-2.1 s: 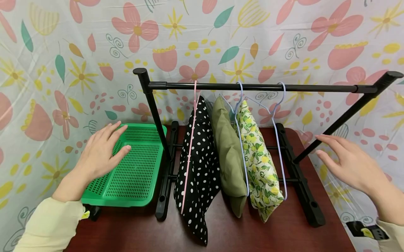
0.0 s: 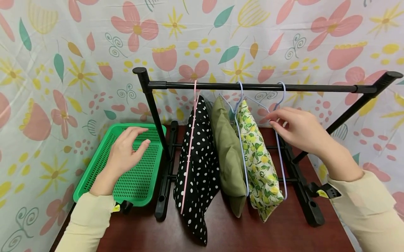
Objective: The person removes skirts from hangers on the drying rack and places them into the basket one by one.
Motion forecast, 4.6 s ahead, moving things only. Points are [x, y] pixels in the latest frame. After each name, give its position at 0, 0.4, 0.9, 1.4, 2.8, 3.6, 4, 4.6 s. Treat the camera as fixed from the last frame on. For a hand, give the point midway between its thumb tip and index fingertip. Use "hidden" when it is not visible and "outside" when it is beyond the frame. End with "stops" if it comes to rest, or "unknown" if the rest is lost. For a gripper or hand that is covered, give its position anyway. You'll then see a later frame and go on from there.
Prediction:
pink plastic hanger: [191, 140] [191, 140] [191, 140] [191, 140] [191, 140] [195, 140] [200, 139] [200, 139]
left hand: [155, 135] [161, 136] [168, 139] [174, 142] [178, 149] [177, 152] [178, 153] [180, 156]
right hand: [275, 122] [260, 118] [245, 116] [228, 113] [199, 113] stops

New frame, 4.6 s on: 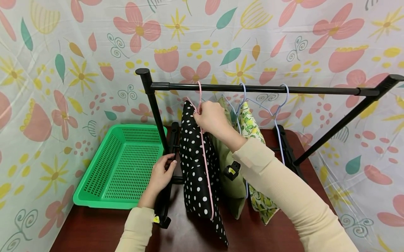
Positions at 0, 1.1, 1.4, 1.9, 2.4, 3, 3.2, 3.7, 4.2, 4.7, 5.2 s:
black polka dot skirt: [199, 172] [200, 167] [200, 166] [202, 165] [201, 164] [200, 163] [200, 163] [200, 162] [200, 161] [198, 161] [192, 159]
pink plastic hanger: [203, 140] [211, 133] [213, 133] [217, 133] [219, 132] [224, 134] [225, 134] [227, 135] stops
left hand: [182, 157] [184, 157] [187, 157] [189, 159] [187, 158] [183, 154] [183, 152] [183, 146] [183, 143] [179, 139] [169, 138]
right hand: [204, 115] [208, 109] [209, 109] [211, 107] [214, 106] [221, 108] [223, 108] stops

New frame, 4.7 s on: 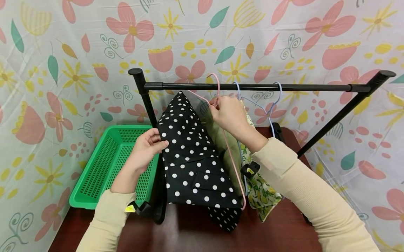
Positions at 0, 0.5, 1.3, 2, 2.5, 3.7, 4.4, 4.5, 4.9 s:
black polka dot skirt: [194, 160] [188, 158] [182, 156] [176, 155] [173, 154] stops
left hand: [174, 139] [164, 138] [149, 138] [134, 140] [122, 139] [108, 134] [112, 142] [112, 141] [110, 137]
right hand: [218, 108] [220, 108] [220, 108] [220, 108] [221, 109] [229, 111] stops

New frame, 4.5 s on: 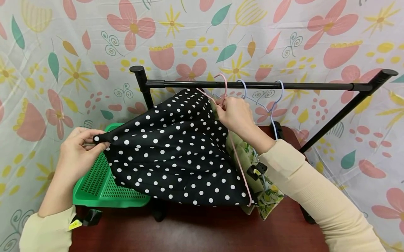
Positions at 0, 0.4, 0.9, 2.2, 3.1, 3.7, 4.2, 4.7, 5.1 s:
black polka dot skirt: [175, 150] [174, 150] [173, 150] [140, 142] [104, 145] [99, 141] [98, 140] [111, 147] [117, 155]
pink plastic hanger: [231, 137] [231, 137] [232, 138] [222, 138] [222, 136] [230, 139] [241, 139] [250, 139] [256, 138]
left hand: [113, 139] [111, 135] [104, 131] [68, 107] [32, 101] [31, 98] [43, 96] [66, 111] [81, 121]
right hand: [230, 110] [230, 110] [230, 110] [230, 109] [228, 109] [223, 107] [231, 108] [245, 110] [246, 104]

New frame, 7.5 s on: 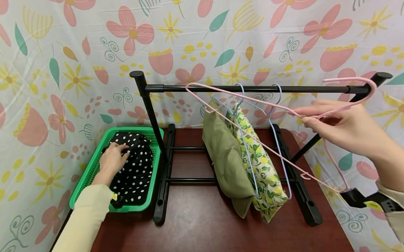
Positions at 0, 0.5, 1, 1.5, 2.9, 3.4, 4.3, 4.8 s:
pink plastic hanger: [290, 132] [300, 126] [310, 126] [315, 124] [331, 133] [333, 140] [328, 157] [325, 161]
left hand: [134, 150] [136, 147] [142, 152] [144, 154] [143, 154] [142, 155] [144, 156] [146, 156]
right hand: [308, 117] [325, 119] [343, 121] [358, 124] [375, 142] [375, 150] [367, 164] [363, 168]

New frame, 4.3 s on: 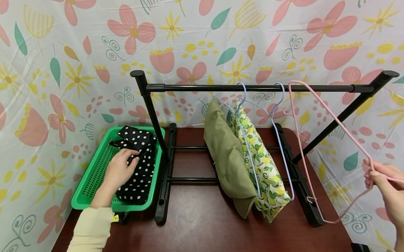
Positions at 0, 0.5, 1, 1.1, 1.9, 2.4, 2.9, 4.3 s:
pink plastic hanger: [331, 157] [328, 161] [327, 161] [326, 161] [325, 154] [318, 145] [313, 138] [295, 128]
left hand: [145, 156] [147, 156] [148, 156] [149, 156] [155, 156] [158, 157] [162, 158] [176, 158]
right hand: [373, 165] [368, 169] [363, 164] [361, 161] [344, 144] [331, 135] [323, 126] [298, 112]

